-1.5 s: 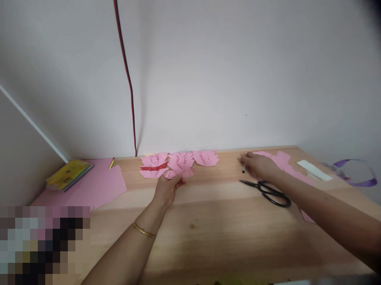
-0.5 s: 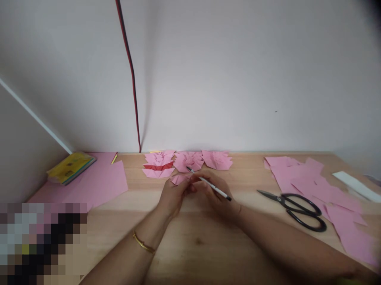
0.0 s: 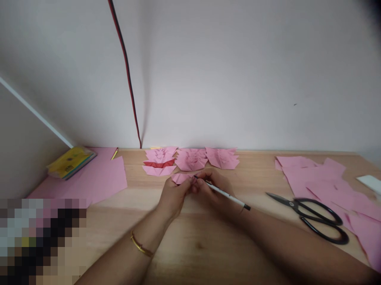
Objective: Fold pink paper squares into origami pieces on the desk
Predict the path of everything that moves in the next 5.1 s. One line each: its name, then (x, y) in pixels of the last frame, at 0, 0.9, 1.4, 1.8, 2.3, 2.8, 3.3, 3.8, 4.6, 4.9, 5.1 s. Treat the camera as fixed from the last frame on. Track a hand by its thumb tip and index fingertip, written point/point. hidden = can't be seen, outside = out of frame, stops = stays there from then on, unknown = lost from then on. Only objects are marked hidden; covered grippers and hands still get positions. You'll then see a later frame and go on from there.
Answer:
white pen with black tip: (221, 192) (220, 193) (222, 194) (221, 193) (221, 193) (224, 197) (226, 191) (286, 179) (287, 174) stops
pink origami piece: (185, 179) (185, 179) (185, 179) (185, 180) (185, 180) (186, 179) (184, 167) (193, 172) (208, 180) (224, 167) (226, 162)
left hand: (195, 177)/(195, 178) (194, 180)/(194, 181) (195, 179)/(195, 181) (195, 179)/(194, 180) (195, 179)/(194, 183) (193, 177)/(192, 174) (186, 172)/(182, 174) unknown
right hand: (200, 181)/(198, 180) (198, 182)/(196, 184) (198, 182)/(197, 182) (198, 181)/(196, 184) (198, 182)/(197, 184) (201, 183)/(199, 183) (221, 173)/(212, 174) (285, 165)/(274, 160) (224, 176)/(225, 181) (239, 170)/(242, 175) (241, 167)/(246, 173)

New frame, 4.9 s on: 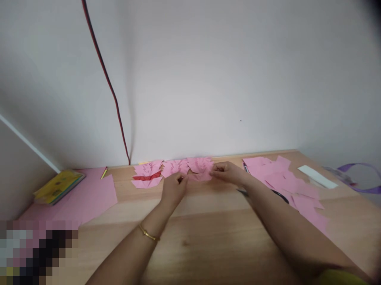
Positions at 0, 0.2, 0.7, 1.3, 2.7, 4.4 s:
pink origami piece: (199, 173) (202, 169) (202, 167) stops
pink paper square: (96, 196) (96, 196) (96, 196) (96, 196) (92, 196) (180, 198)
left hand: (186, 178)/(188, 183) (190, 172)/(191, 177) (190, 171)/(190, 168) (196, 176)/(198, 176) (108, 206)/(108, 203) (164, 182)/(165, 190)
right hand: (211, 173)/(215, 177) (214, 171)/(219, 176) (213, 169)/(217, 173) (213, 167)/(214, 170) (215, 164)/(217, 162) (195, 189)/(197, 192)

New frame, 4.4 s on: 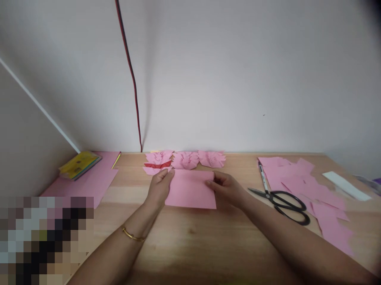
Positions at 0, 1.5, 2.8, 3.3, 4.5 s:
left hand: (177, 171)/(176, 179) (190, 200)/(187, 207) (186, 193)/(181, 201) (186, 193)/(180, 202) (187, 190)/(180, 199)
right hand: (208, 182)/(208, 185) (213, 192)/(213, 195) (213, 190)/(216, 193) (211, 189)/(215, 193) (213, 191)/(204, 187)

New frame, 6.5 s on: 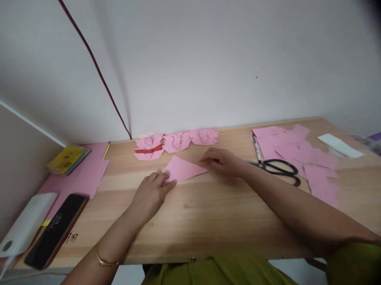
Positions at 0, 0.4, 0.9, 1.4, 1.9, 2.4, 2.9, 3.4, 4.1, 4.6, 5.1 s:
pink paper square: (182, 169) (180, 169) (181, 170) (181, 173) (182, 173) (187, 179) (187, 153) (184, 149) (185, 186) (175, 164) (186, 151)
left hand: (162, 190)/(177, 183) (162, 190)/(177, 182) (162, 191)/(175, 184) (175, 185)/(176, 182) (177, 177)/(171, 170) (180, 182)/(176, 180) (192, 162)/(188, 162) (195, 160)/(192, 159) (197, 177)/(200, 167) (197, 168)/(196, 165) (188, 158)/(186, 160)
right hand: (207, 163)/(200, 164) (202, 177)/(194, 177) (219, 172)/(212, 176) (200, 180)/(200, 178) (202, 180)/(202, 177) (201, 180)/(198, 169) (207, 163)/(214, 169) (206, 163)/(206, 165) (212, 160)/(208, 157) (210, 164)/(207, 161) (209, 171)/(209, 173)

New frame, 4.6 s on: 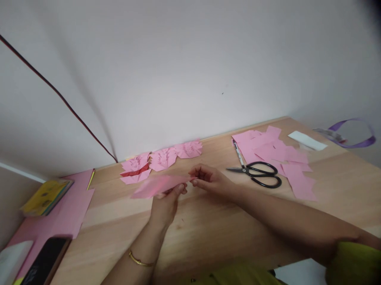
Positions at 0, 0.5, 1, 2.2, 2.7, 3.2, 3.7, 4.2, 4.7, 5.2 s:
pink paper square: (160, 186) (170, 170) (185, 183) (190, 183) (191, 182) (192, 181) (191, 180) (189, 177) stops
left hand: (183, 186)/(182, 183) (172, 178)/(171, 179) (179, 182)/(185, 178) (178, 184)/(175, 178) (181, 187)/(179, 180) (181, 191)/(180, 184) (179, 189)/(177, 189) (174, 185)/(172, 181) (176, 185)/(177, 179) (176, 184)/(176, 185)
right hand: (193, 181)/(191, 177) (193, 189)/(195, 190) (196, 184)/(199, 185) (198, 181)/(196, 175) (198, 183)/(194, 177) (198, 179)/(201, 180) stops

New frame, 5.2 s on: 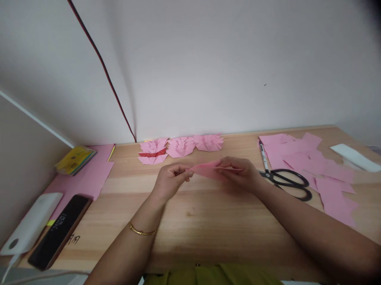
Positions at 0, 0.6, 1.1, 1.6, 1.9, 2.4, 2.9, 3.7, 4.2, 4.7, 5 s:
pink paper square: (208, 169) (210, 167) (212, 172) (212, 170) (211, 170) (211, 170) (204, 179) (205, 178) (205, 178) (206, 174) (205, 174)
left hand: (194, 172)/(192, 173) (193, 171)/(190, 175) (193, 174)/(190, 177) (192, 170)/(190, 173) (192, 170)/(189, 172) (191, 178)/(196, 178) (190, 202)/(198, 202) (189, 204)/(194, 202) (190, 204)/(199, 202) stops
right hand: (220, 171)/(219, 171) (219, 170)/(220, 171) (219, 171)/(217, 163) (219, 169)/(215, 159) (219, 169)/(217, 165) (225, 170)/(219, 171) (216, 186)/(211, 187) (213, 185)/(212, 185) (215, 186)/(213, 186) (212, 189)/(201, 188) (214, 189)/(201, 186)

